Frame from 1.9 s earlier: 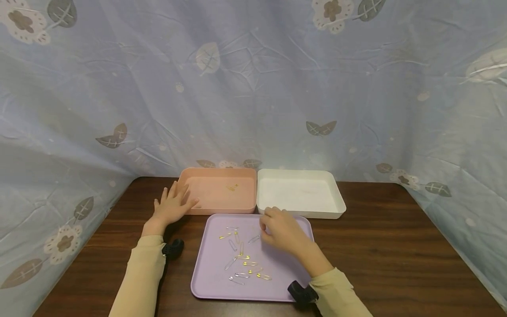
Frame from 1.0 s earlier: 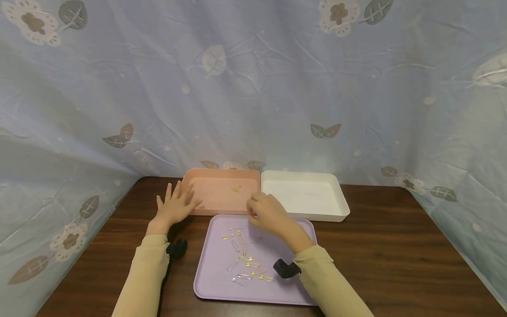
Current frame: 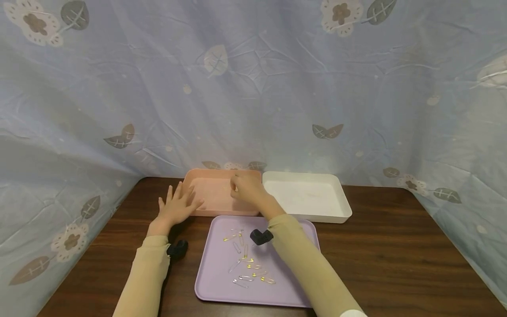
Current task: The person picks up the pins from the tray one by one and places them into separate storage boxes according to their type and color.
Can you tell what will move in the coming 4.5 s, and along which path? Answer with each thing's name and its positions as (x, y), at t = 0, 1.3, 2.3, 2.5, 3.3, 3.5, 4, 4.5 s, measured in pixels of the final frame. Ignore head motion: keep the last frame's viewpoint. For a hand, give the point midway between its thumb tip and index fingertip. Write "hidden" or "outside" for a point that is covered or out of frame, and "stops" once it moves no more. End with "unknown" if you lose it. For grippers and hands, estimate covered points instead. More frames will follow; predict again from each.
right hand: (234, 189) (224, 181) (238, 189) (241, 192) (239, 209) (238, 215) (231, 228) (232, 235)

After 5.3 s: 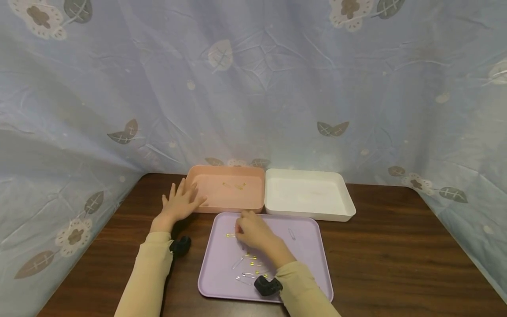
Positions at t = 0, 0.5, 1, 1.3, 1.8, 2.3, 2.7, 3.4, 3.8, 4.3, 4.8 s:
gold safety pin: (231, 235) (231, 234) (230, 235) (229, 235) hidden hidden hidden (228, 240) (228, 239) (230, 234) (235, 225)
right hand: (239, 234) (238, 234) (238, 234) (238, 234) (228, 235) (229, 235) (233, 233) (230, 238) (235, 237) (238, 232) (237, 217)

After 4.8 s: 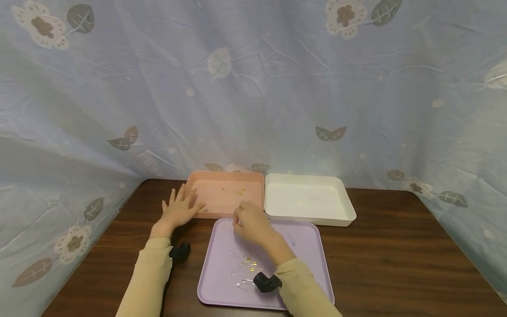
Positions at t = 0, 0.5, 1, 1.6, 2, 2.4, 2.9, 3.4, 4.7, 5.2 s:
gold safety pin: (234, 230) (236, 212) (234, 197) (224, 191) (224, 193) (226, 196) stops
right hand: (236, 222) (236, 206) (232, 193) (228, 190) (227, 192) (228, 190) (238, 195) (246, 206) (244, 240) (248, 242)

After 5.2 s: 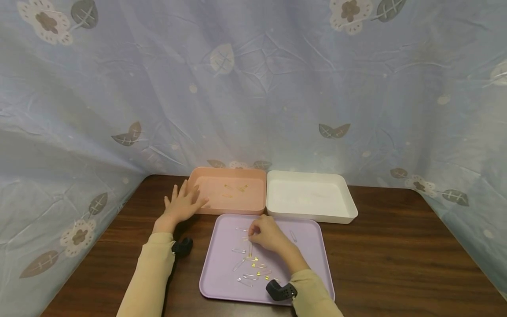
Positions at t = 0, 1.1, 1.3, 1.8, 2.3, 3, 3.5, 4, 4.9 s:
gold safety pin: (247, 238) (247, 236) (248, 235) (252, 226) (254, 214) (248, 201) (244, 192) stops
right hand: (250, 238) (249, 234) (250, 232) (251, 221) (253, 210) (247, 199) (243, 190) (241, 189) (248, 188)

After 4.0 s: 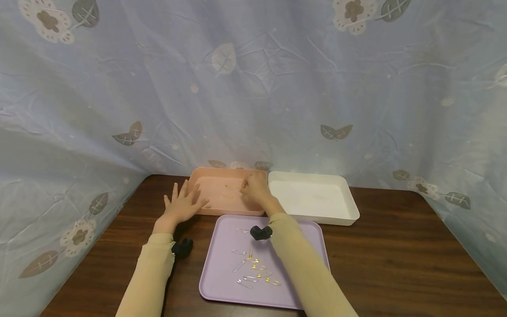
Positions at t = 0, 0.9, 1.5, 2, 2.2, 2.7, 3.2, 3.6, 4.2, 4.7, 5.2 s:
right hand: (242, 190) (249, 189) (256, 196) (254, 209) (253, 216) (251, 229) (249, 242) (253, 247) stops

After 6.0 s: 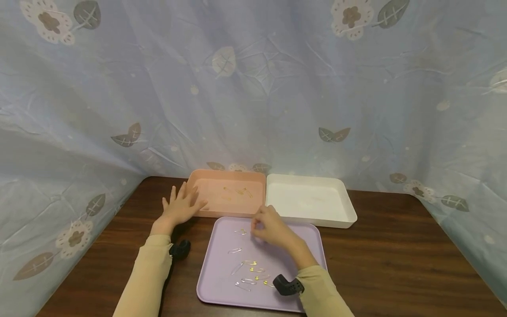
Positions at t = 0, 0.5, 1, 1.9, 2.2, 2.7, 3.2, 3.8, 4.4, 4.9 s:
gold safety pin: (247, 233) (246, 224) (244, 211) (242, 197) (241, 198) stops
right hand: (252, 232) (246, 220) (245, 206) (243, 192) (242, 191) (242, 193) (241, 205) (244, 222) (251, 238) (254, 253)

